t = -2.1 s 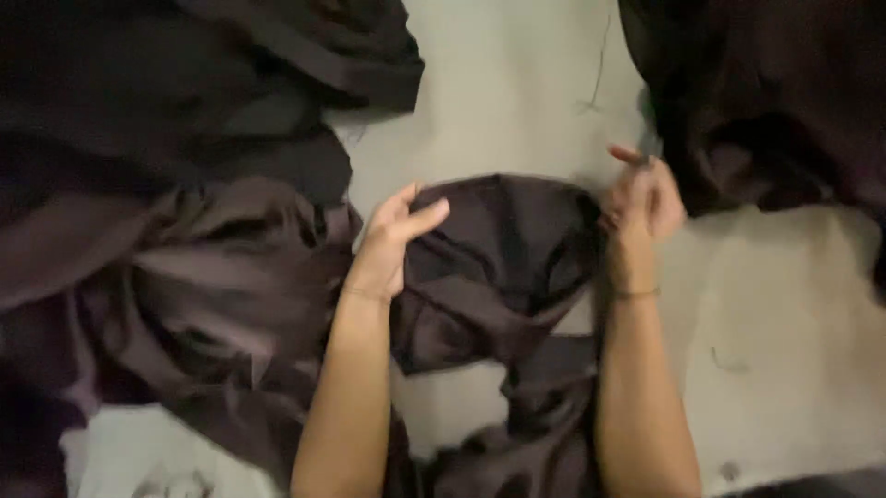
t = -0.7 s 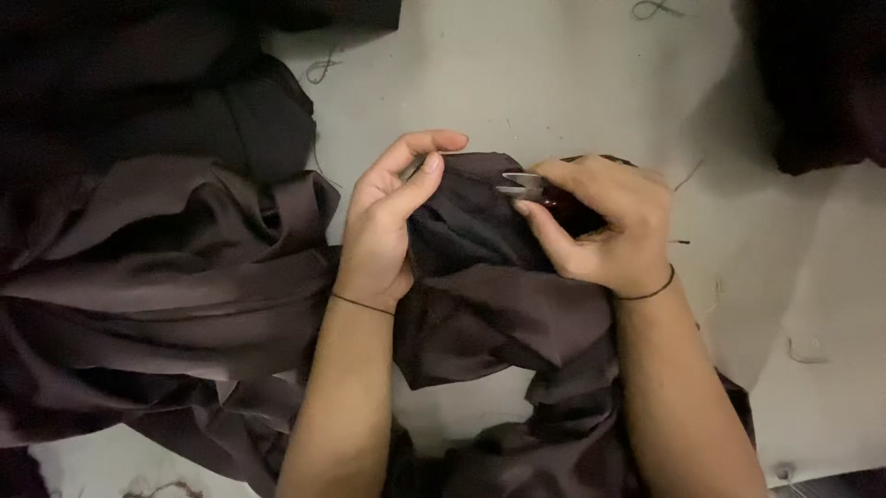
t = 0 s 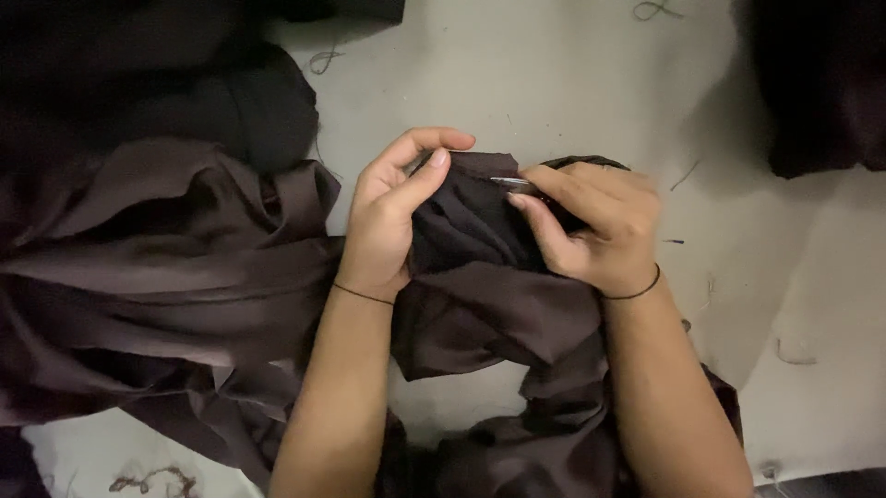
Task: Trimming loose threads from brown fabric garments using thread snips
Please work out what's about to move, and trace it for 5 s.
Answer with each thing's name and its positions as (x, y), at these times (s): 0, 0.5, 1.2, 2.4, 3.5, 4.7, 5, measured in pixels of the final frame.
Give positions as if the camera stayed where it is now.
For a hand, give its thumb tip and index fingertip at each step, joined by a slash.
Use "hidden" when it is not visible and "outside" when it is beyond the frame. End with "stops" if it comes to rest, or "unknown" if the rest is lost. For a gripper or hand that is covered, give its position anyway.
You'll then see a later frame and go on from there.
dark brown satin trousers: (401, 311) (400, 313) (393, 317) (403, 313) (409, 321) (415, 305) (417, 301)
red-handled thread snips: (529, 190) (691, 123) (644, 108) (656, 121) (714, 123) (634, 112) (640, 92)
left hand: (440, 149)/(460, 140) (438, 145)/(465, 137) (453, 176)/(475, 124) (461, 178)/(479, 135) (499, 217)/(514, 164) (480, 206)/(486, 150) (471, 169)/(474, 156)
right hand: (521, 189)/(523, 181) (744, 96)/(683, 69) (639, 123)/(633, 75) (609, 116)/(607, 71) (630, 143)/(650, 140) (609, 124)/(590, 99) (611, 100)/(591, 89)

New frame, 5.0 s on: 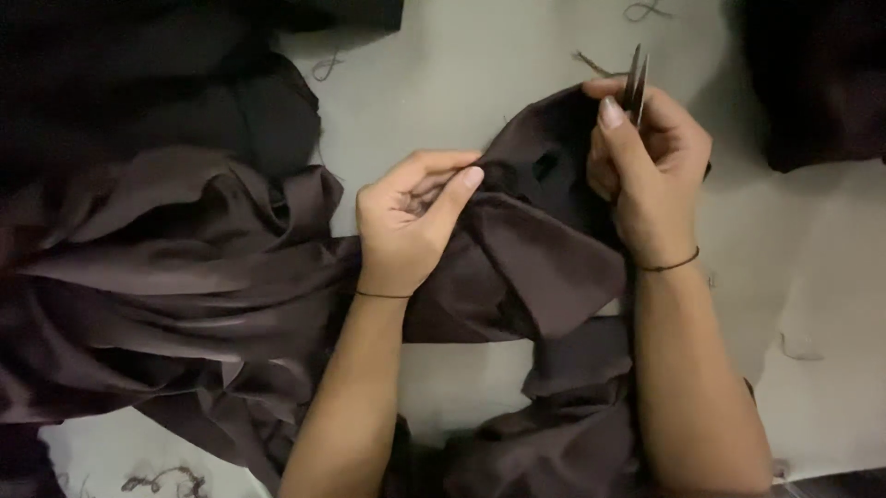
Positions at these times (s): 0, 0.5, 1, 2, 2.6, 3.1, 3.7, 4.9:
red-handled thread snips: (634, 97) (599, 148) (514, 181) (508, 165) (545, 156) (531, 184) (567, 151) (524, 226)
left hand: (473, 174)/(476, 161) (465, 161)/(465, 166) (449, 157)/(453, 162) (450, 160)/(453, 167) (364, 147)/(330, 124) (465, 172)/(459, 185) (465, 165)/(474, 182) (490, 193)/(483, 211)
right hand: (606, 106)/(587, 95) (604, 159)/(577, 102) (490, 189)/(502, 164) (499, 172)/(509, 146) (516, 159)/(534, 106) (480, 215)/(502, 161) (531, 155)/(533, 146) (510, 248)/(501, 225)

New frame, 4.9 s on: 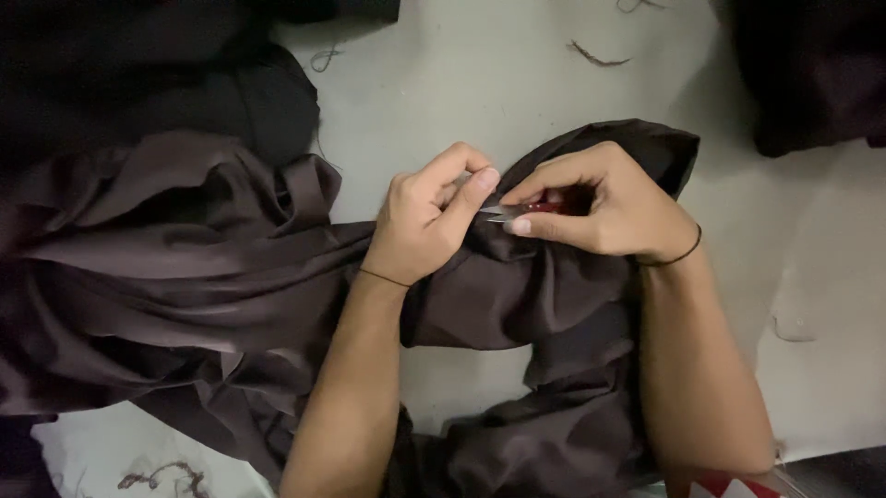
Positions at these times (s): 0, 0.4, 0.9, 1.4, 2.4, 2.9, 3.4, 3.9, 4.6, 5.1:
dark brown satin trousers: (429, 297) (428, 303) (429, 303) (429, 304) (441, 302) (443, 326) (454, 312) (420, 281) (371, 289) (408, 270)
red-handled thread snips: (523, 210) (520, 218) (523, 219) (541, 212) (607, 186) (646, 134) (614, 163) (536, 341) (686, 150) outside
left hand: (490, 176)/(483, 195) (500, 186)/(489, 206) (496, 180)/(486, 202) (479, 167)/(485, 188) (469, 189)/(478, 148) (500, 176)/(474, 178) (493, 162)/(510, 136) (365, 113)/(365, 78) (484, 216)/(522, 175) (387, 153)/(389, 138)
right hand: (510, 231)/(501, 210) (510, 234)/(503, 216) (513, 234)/(507, 218) (539, 221)/(523, 207) (570, 212)/(566, 196) (573, 168)/(634, 181) (576, 184)/(518, 177) (563, 322)/(477, 299) (612, 128)/(634, 139) (853, 51)/(851, 47)

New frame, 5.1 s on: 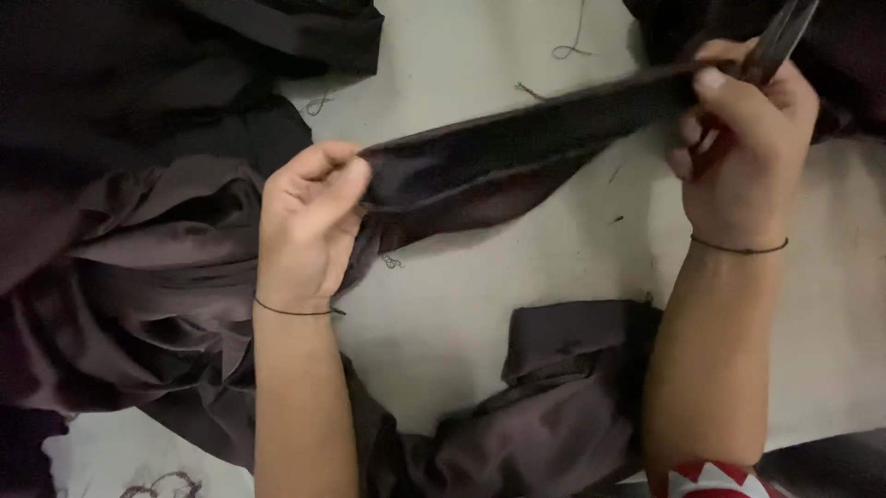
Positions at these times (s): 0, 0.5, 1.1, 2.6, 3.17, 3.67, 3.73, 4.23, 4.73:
dark brown satin trousers: (374, 249) (369, 239) (291, 272) (353, 239) (255, 281) (298, 315) (293, 332) (301, 359) (378, 94)
red-handled thread snips: (775, 41) (689, 73) (518, 197) (581, 163) (738, 67) (624, 97) (617, 111) (495, 402) (556, 312)
left hand: (363, 171)/(365, 159) (325, 152)/(338, 168) (395, 173)/(399, 162) (301, 152)/(297, 144) (383, 192)/(373, 145) (33, 280)/outside (17, 304)/outside outside (191, 233)/outside
right hand: (705, 79)/(708, 77) (645, 112)/(649, 116) (473, 202)/(489, 169) (573, 184)/(565, 162) (709, 58)/(713, 42) (614, 103)/(628, 62) (609, 92)/(627, 54) (529, 388)/(522, 377) outside

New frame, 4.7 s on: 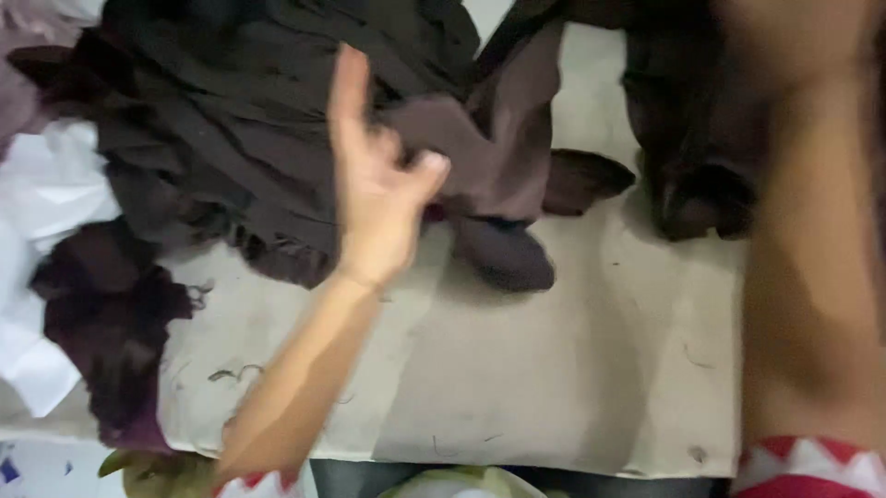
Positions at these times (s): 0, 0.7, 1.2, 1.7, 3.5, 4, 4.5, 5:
dark brown satin trousers: (491, 145) (523, 145) (550, 143) (585, 169) (553, 141) (586, 160) (593, 98) (521, 167)
red-handled thread snips: (570, 311) (673, 188) (689, 213) (800, 224) hidden (823, 98) (752, 154) (695, 200)
left hand: (440, 161)/(359, 66) (532, 242)/(559, 204) (459, 190)/(461, 141) (515, 194)/(510, 161) unknown
right hand: (677, 6)/(708, 3) (662, 184)/(657, 158) (683, 200)/(677, 186) (739, 212)/(758, 207) (831, 108)/(831, 73) outside/(855, 134) (792, 132)/(803, 124) (680, 197)/(653, 191)

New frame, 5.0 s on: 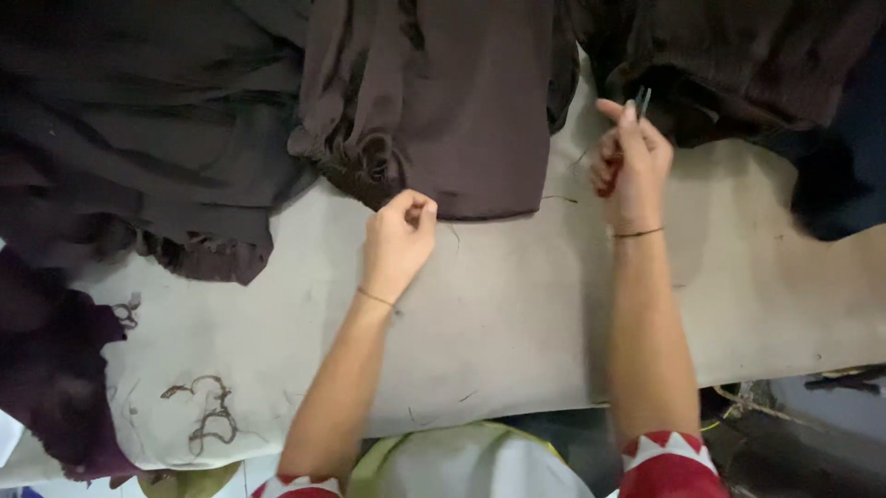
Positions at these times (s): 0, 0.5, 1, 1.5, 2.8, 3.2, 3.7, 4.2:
dark brown satin trousers: (450, 104) (436, 133) (436, 133) (436, 133) (436, 133) (450, 125) (466, 125) (477, 138)
red-handled thread snips: (640, 111) (504, 164) (477, 195) (484, 191) (491, 184) (479, 213) (563, 194) (639, 148)
left hand: (430, 203)/(431, 208) (444, 210)/(443, 208) (435, 204)/(436, 207) (442, 205)/(441, 207) (315, 185)/(319, 185) (330, 201)/(282, 146) (404, 175)/(376, 145) (374, 159)/(373, 186)
right hand: (622, 110)/(595, 108) (496, 165)/(500, 139) (470, 201)/(472, 182) (474, 199)/(477, 180) (477, 198)/(481, 171) (483, 220)/(470, 196) (555, 187)/(554, 174) (609, 146)/(610, 143)

